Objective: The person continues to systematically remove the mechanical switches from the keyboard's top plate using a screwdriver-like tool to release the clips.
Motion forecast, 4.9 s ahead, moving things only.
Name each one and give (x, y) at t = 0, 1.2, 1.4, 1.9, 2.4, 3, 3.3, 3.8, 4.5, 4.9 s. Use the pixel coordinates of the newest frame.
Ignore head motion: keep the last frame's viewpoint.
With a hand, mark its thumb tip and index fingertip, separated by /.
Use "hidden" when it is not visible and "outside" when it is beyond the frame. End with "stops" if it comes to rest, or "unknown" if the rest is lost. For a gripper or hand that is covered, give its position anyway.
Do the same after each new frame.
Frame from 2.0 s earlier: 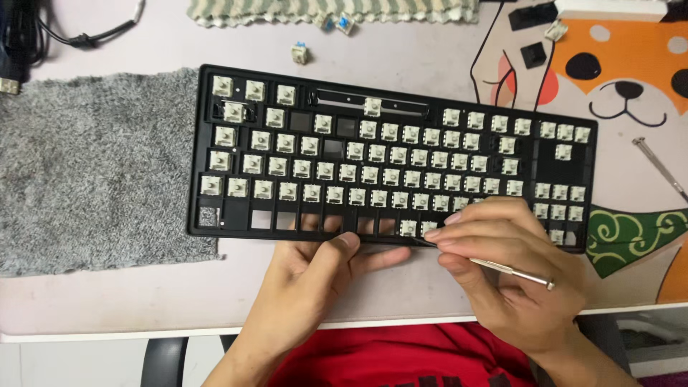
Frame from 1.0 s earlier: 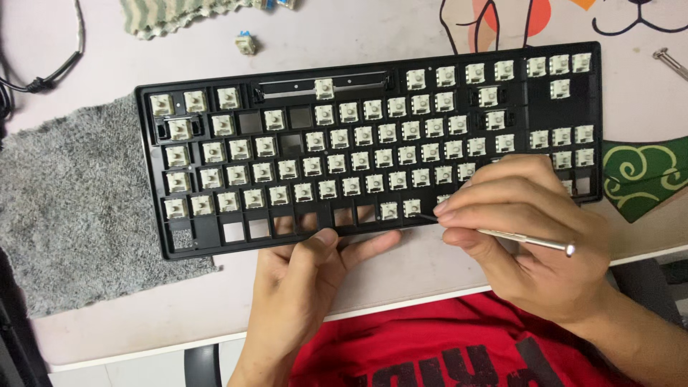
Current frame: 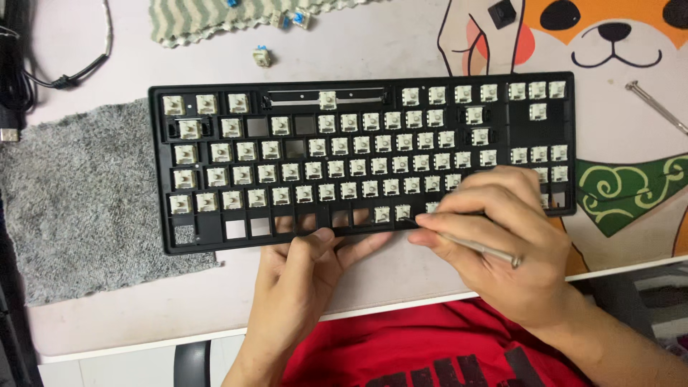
black keyboard plate with switches: (368, 160) (360, 152) (353, 157) (351, 158) (355, 155) (344, 161) (342, 160) (345, 164) (332, 163) (329, 165)
small silver screwdriver: (464, 242) (441, 247) (475, 247) (477, 253) (448, 248) (497, 240) (492, 241) (524, 223) (502, 228) (553, 214)
left hand: (327, 235)/(340, 239) (341, 233)/(370, 219) (332, 232)/(365, 214) (330, 236)/(355, 219) (333, 238)/(374, 225) (323, 235)/(320, 274) (323, 231)/(338, 234) (326, 225)/(340, 237) (321, 223)/(337, 242) (318, 224)/(334, 247)
right hand: (412, 235)/(421, 224) (407, 234)/(402, 220) (435, 236)/(435, 226) (437, 237)/(438, 234) (408, 227)/(402, 225) (458, 236)/(454, 227) (447, 234)/(447, 224) (481, 217)/(473, 207) (453, 218)/(450, 214) (507, 205)/(493, 203)

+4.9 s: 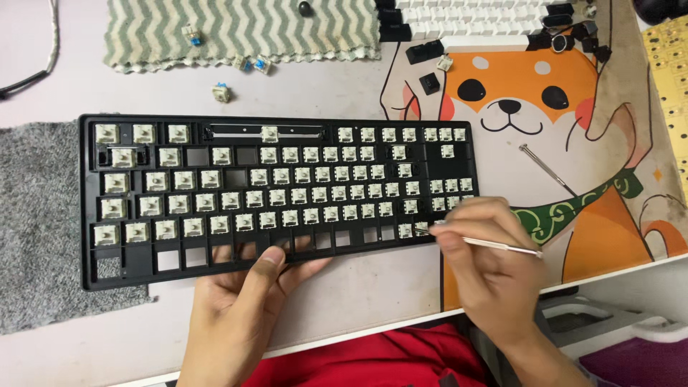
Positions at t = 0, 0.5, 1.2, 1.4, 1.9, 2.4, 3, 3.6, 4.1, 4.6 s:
black keyboard plate with switches: (288, 193) (281, 193) (291, 189) (297, 189) (283, 194) (277, 191) (280, 192) outside outside outside
small silver screwdriver: (482, 242) (465, 254) (460, 261) (465, 261) (475, 257) (466, 260) (588, 238) (392, 243) (283, 227) (160, 208)
bunch of loose white and blue switches: hidden hidden hidden hidden hidden hidden hidden (348, 217) (221, 188) hidden
pair of white and blue switches: hidden hidden hidden hidden hidden hidden (459, 222) (269, 57) (146, 13) (168, 28)
left hand: (274, 251)/(289, 275) (276, 252)/(286, 258) (284, 257)/(285, 236) (294, 257)/(309, 250) (285, 263)/(275, 229) (284, 258)/(300, 261) (270, 258)/(271, 281) outside outside outside
right hand: (446, 235)/(435, 233) (428, 243)/(422, 241) (428, 250)/(420, 248) (431, 248)/(424, 249) (445, 251)/(431, 251) (428, 249)/(424, 244) (598, 243)/(542, 240) (353, 262)/(368, 182) (191, 214)/(187, 164) (139, 242)/(124, 198)

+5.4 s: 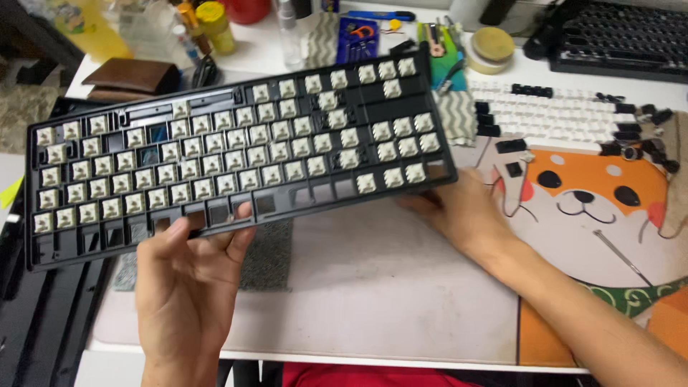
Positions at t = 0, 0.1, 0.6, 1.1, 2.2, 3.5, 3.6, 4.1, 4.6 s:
black keyboard plate with switches: (239, 156) (249, 158) (292, 215) (294, 245) (291, 230) (278, 236) (276, 236) stops
small silver screwdriver: (431, 225) (448, 224) (547, 220) (514, 249) (518, 205) (444, 277) (442, 278) (446, 275) (450, 274)
pair of white and blue switches: (404, 175) (410, 189) (447, 251) (438, 279) (426, 246) hidden hidden hidden hidden
left hand: (183, 228)/(190, 240) (187, 226)/(204, 227) (255, 278)/(262, 272) (312, 287)/(313, 244) (351, 264)/(350, 262) (347, 274)/(359, 281) (345, 275)/(346, 290) (346, 270)/(349, 296) (344, 276)/(346, 295)
right hand: (404, 202)/(412, 196) (418, 165)/(402, 143) (517, 182)/(519, 257) (460, 239)/(478, 266) (497, 208)/(480, 229) (422, 275)/(414, 277) (421, 276)/(413, 279) (420, 273)/(409, 269) (427, 270)/(419, 268)

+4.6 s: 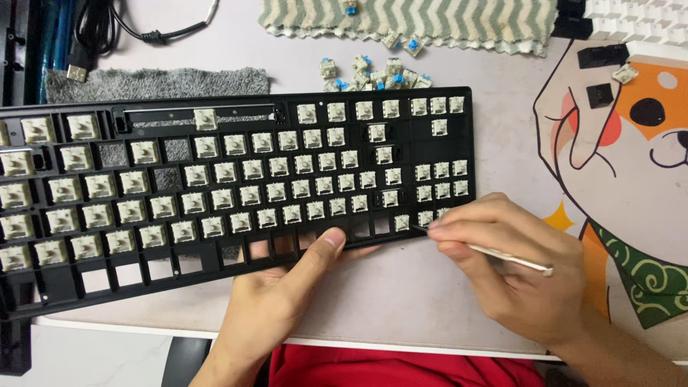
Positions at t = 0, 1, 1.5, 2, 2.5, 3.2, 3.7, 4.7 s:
small silver screwdriver: (482, 249) (515, 249) (475, 262) (483, 260) (482, 255) (472, 254) (509, 254) (495, 268)
left hand: (335, 241)/(337, 265) (329, 236)/(324, 235) (330, 239)/(314, 209) (333, 245)/(326, 245) (332, 251)/(321, 246) (333, 250)/(328, 247) (332, 243)/(313, 225) (325, 239)/(301, 214)
right hand: (448, 242)/(436, 239) (481, 240)/(494, 234) (460, 255)/(452, 242) (464, 254)/(452, 241) (466, 252)/(451, 248) (450, 240)/(442, 238) (486, 257)/(492, 258) (473, 263)/(484, 258)

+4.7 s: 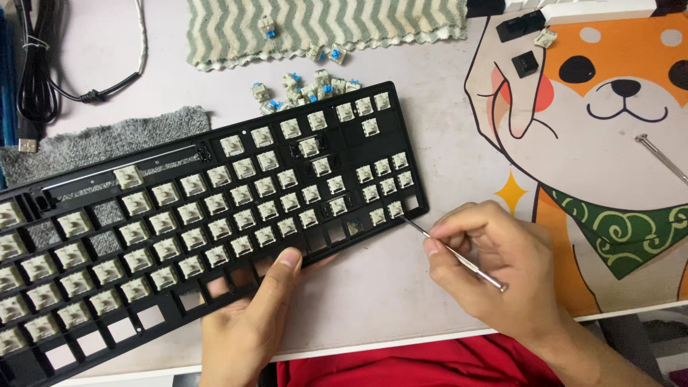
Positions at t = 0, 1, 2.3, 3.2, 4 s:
black keyboard plate with switches: (191, 224) (193, 231) (188, 237) (168, 241) (19, 276)
small silver screwdriver: (451, 252) (461, 241) (435, 244) (444, 200) (380, 241)
pair of white and blue switches: (386, 213) (389, 214) (384, 213) hidden (339, 225)
left hand: (289, 261)/(263, 241) (296, 264)/(273, 239) (302, 265)/(294, 303) (260, 270)/(262, 244) (138, 271)/(91, 232)
right hand: (431, 250)/(438, 245) (435, 238)/(453, 248) (408, 246)/(424, 252) (389, 196)/(374, 184) (329, 272)/(331, 175)

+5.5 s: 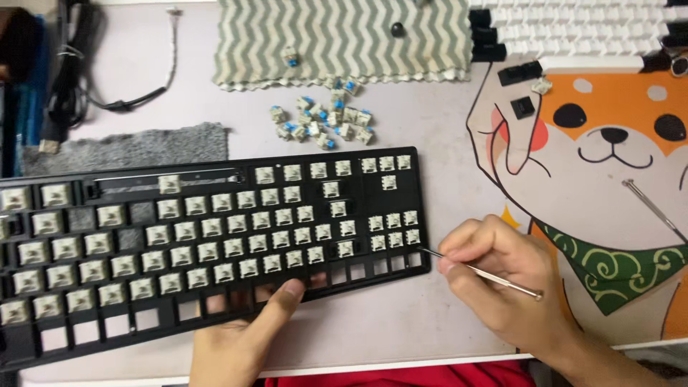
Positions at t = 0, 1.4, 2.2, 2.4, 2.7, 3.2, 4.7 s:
black keyboard plate with switches: (210, 247) (205, 252) (209, 254) (208, 255) (208, 256) (213, 248) (192, 255)
small silver screwdriver: (479, 273) (475, 265) (461, 271) (459, 266) (461, 270) (447, 276) (414, 282)
left hand: (296, 290)/(264, 259) (291, 301)/(250, 281) (300, 296)/(286, 286) (299, 297)/(282, 281) (301, 298)/(280, 280) (305, 294)/(290, 279) (307, 290)/(315, 286)
right hand: (452, 272)/(464, 271) (442, 264)/(460, 272) (424, 264)/(445, 273) (423, 262)/(445, 272) (422, 262)/(441, 271) (410, 271)/(429, 279) (383, 284)/(390, 282)

